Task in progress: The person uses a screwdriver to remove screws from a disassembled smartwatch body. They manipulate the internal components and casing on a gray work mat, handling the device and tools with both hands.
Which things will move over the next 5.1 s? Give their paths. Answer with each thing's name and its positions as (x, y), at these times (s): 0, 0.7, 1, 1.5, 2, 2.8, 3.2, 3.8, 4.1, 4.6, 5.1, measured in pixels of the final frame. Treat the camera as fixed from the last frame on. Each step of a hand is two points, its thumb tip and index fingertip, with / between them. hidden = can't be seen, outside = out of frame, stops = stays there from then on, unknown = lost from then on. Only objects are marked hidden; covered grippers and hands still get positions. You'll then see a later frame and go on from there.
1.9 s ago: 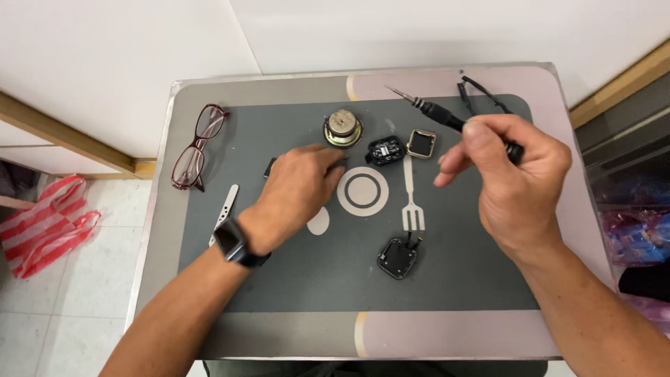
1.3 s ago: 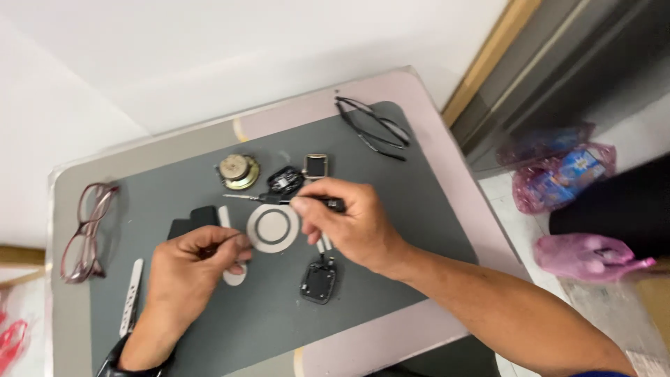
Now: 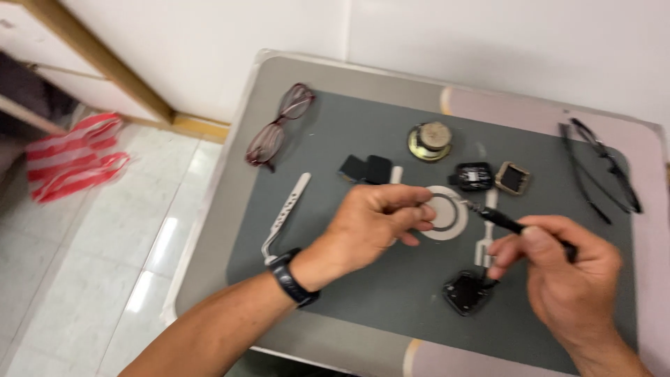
black precision screwdriver: (513, 225) (503, 228) (503, 226) (511, 226) (514, 226) (525, 222) (525, 223) (509, 242) (499, 248) stops
tiny metal watch component: (424, 203) (409, 194) (411, 192) hidden hidden hidden hidden (427, 192) (427, 191) (428, 192) (434, 197)
left hand: (427, 214)/(433, 198) (420, 201)/(423, 193) (418, 199)/(421, 194) (418, 195)/(423, 186) (412, 195)/(416, 184) (410, 197)/(410, 196) (418, 199)/(419, 193) (418, 197)/(427, 195) (418, 197)/(424, 191) (423, 204)/(422, 168) (424, 208)/(424, 158)
right hand: (529, 235)/(521, 224) (521, 234)/(510, 234) (522, 235)/(513, 230) (527, 231)/(515, 232) (530, 233)/(518, 232) (546, 232)/(532, 231) (545, 232)/(534, 230) (518, 253)/(522, 240) (503, 259)/(518, 247) (502, 259)/(516, 245) (500, 257)/(513, 243)

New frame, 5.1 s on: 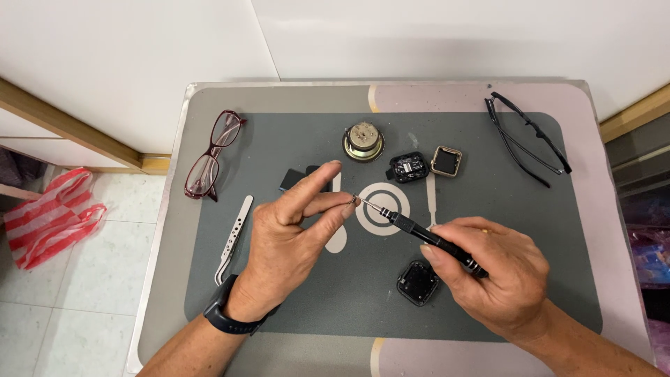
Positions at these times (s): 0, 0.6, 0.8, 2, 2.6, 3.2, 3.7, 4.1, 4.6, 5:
black precision screwdriver: (424, 235) (422, 234) (420, 235) (422, 226) (425, 224) (424, 224) (426, 220) (472, 249) (455, 241) (457, 246)
tiny metal watch component: (355, 199) (356, 200) (356, 200) hidden hidden hidden (359, 202) (399, 241) (397, 250) (393, 242)
left hand: (350, 211)/(336, 164) (353, 213)/(341, 173) (353, 209)/(344, 176) (350, 200)/(351, 186) (349, 205)/(355, 192) (348, 203)/(356, 190) (355, 204)/(355, 185) (390, 254)/(390, 198) (402, 262)/(406, 242) (402, 249)/(402, 240)
right hand: (428, 245)/(439, 229) (424, 246)/(438, 228) (422, 248)/(437, 229) (427, 240)/(442, 237) (432, 235)/(436, 233) (428, 242)/(436, 217) (436, 233)/(423, 226) (414, 251)/(409, 226) (407, 250)/(404, 254) (410, 245)/(407, 256)

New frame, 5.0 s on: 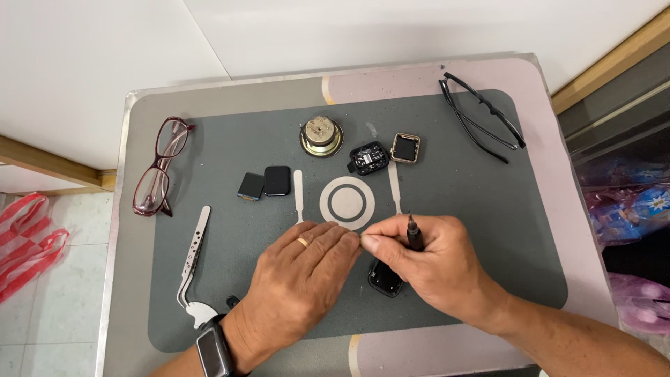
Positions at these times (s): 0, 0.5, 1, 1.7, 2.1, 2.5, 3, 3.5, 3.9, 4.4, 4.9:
black precision screwdriver: (415, 236) (394, 224) (381, 240) (383, 239) (383, 238) (383, 239) (384, 239) (383, 240) (388, 241) (389, 238) (390, 230)
tiny metal watch component: (349, 239) (343, 229) (336, 219) (337, 217) (336, 217) (336, 217) (335, 217) (335, 217) (340, 219) stops
left hand: (357, 247)/(355, 238) (332, 224)/(341, 230) (328, 219)/(341, 223) (330, 221)/(343, 227) (329, 221)/(343, 226) (331, 222)/(343, 226) (329, 222)/(341, 226) (331, 223)/(341, 226) (337, 228)/(344, 233) (335, 223)/(345, 229) (334, 222)/(347, 235)
right hand: (368, 240)/(367, 251) (381, 227)/(370, 228) (362, 243)/(353, 216) (364, 244)/(357, 217) (364, 245)/(356, 218) (363, 245)/(356, 218) (363, 245)/(357, 218) (363, 246)/(356, 219) (365, 242)/(367, 219) (368, 238)/(365, 224) (369, 233)/(364, 217)

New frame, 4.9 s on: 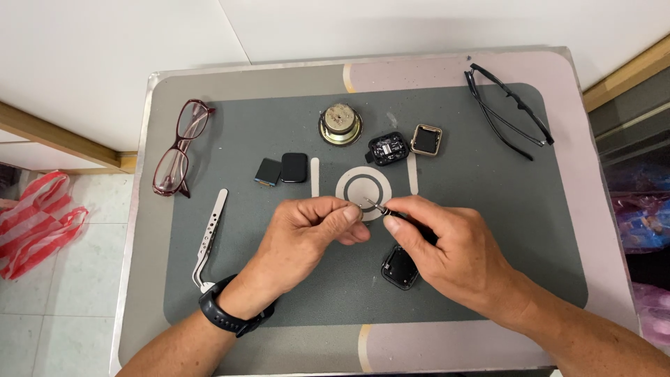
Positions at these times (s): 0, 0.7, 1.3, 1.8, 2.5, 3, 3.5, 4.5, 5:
black precision screwdriver: (411, 223) (407, 231) (404, 233) (404, 235) (402, 234) (431, 235) (430, 238) (431, 262) (428, 264)
tiny metal watch component: (361, 210) (359, 211) (358, 211) (358, 210) (356, 210) (366, 222) (371, 230) stops
left hand: (355, 211)/(367, 226) (355, 213)/(363, 233) (354, 213)/(362, 234) (355, 214)/(363, 233) (355, 212)/(363, 233) (360, 219)/(358, 244) (367, 228)/(365, 252) (368, 231)/(368, 255) (364, 227)/(363, 252)
right hand: (390, 224)/(385, 209) (384, 230)/(384, 209) (381, 229)/(384, 210) (381, 231)/(385, 210) (381, 231)/(384, 213) (379, 240)/(368, 222) (377, 235)/(371, 223) (374, 243)/(377, 233) (380, 238)/(376, 232)

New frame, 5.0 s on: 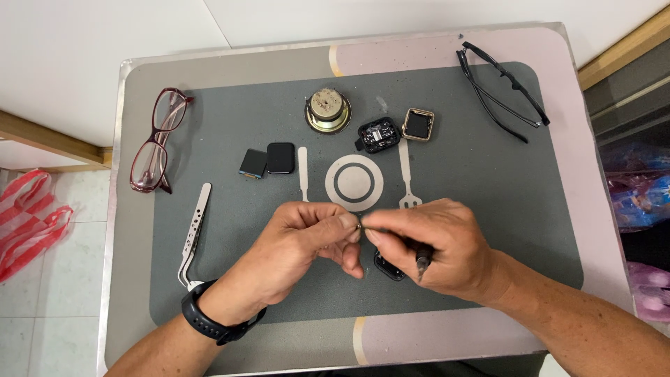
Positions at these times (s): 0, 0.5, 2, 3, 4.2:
black precision screwdriver: (423, 256) (415, 267) (449, 203) (442, 181) (446, 230)
left hand: (355, 220)/(354, 245) (360, 223)/(350, 249) (335, 210)/(341, 204) (333, 222)/(327, 235) (315, 223)/(301, 236)
right hand: (372, 229)/(368, 224) (371, 237)/(368, 230) (397, 195)/(390, 179) (440, 179)/(428, 174) (442, 203)/(455, 174)

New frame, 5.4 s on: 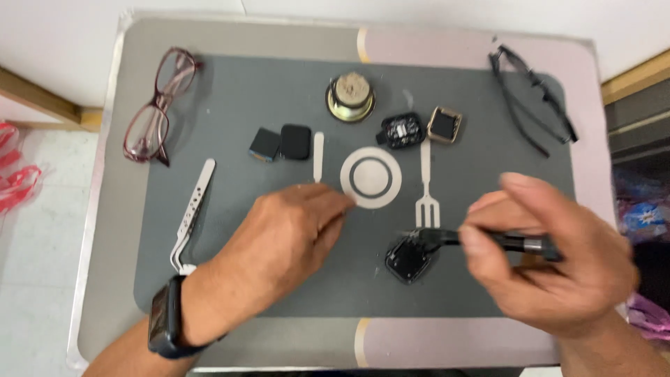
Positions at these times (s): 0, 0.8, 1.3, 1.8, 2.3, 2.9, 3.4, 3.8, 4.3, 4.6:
black precision screwdriver: (476, 240) (438, 256) (446, 228) (446, 216) (470, 198) (488, 195) (474, 203) (467, 209) (469, 200) (473, 201)
left hand: (338, 218)/(355, 204) (337, 219)/(328, 223) (356, 252)/(367, 224) (376, 249)/(373, 241) (360, 208)/(364, 195) (331, 176)/(325, 205) (357, 207)/(358, 200) (348, 80)/(320, 113) (351, 50)/(307, 65) (301, 47)/(281, 99)
right hand: (469, 216)/(512, 172) (411, 240)/(414, 215) (447, 207)/(461, 150) (450, 193)/(461, 134) (476, 177)/(501, 123) (481, 167)/(473, 126) (449, 175)/(460, 147) (444, 188)/(449, 151) (450, 188)/(458, 144) (447, 195)/(453, 145)

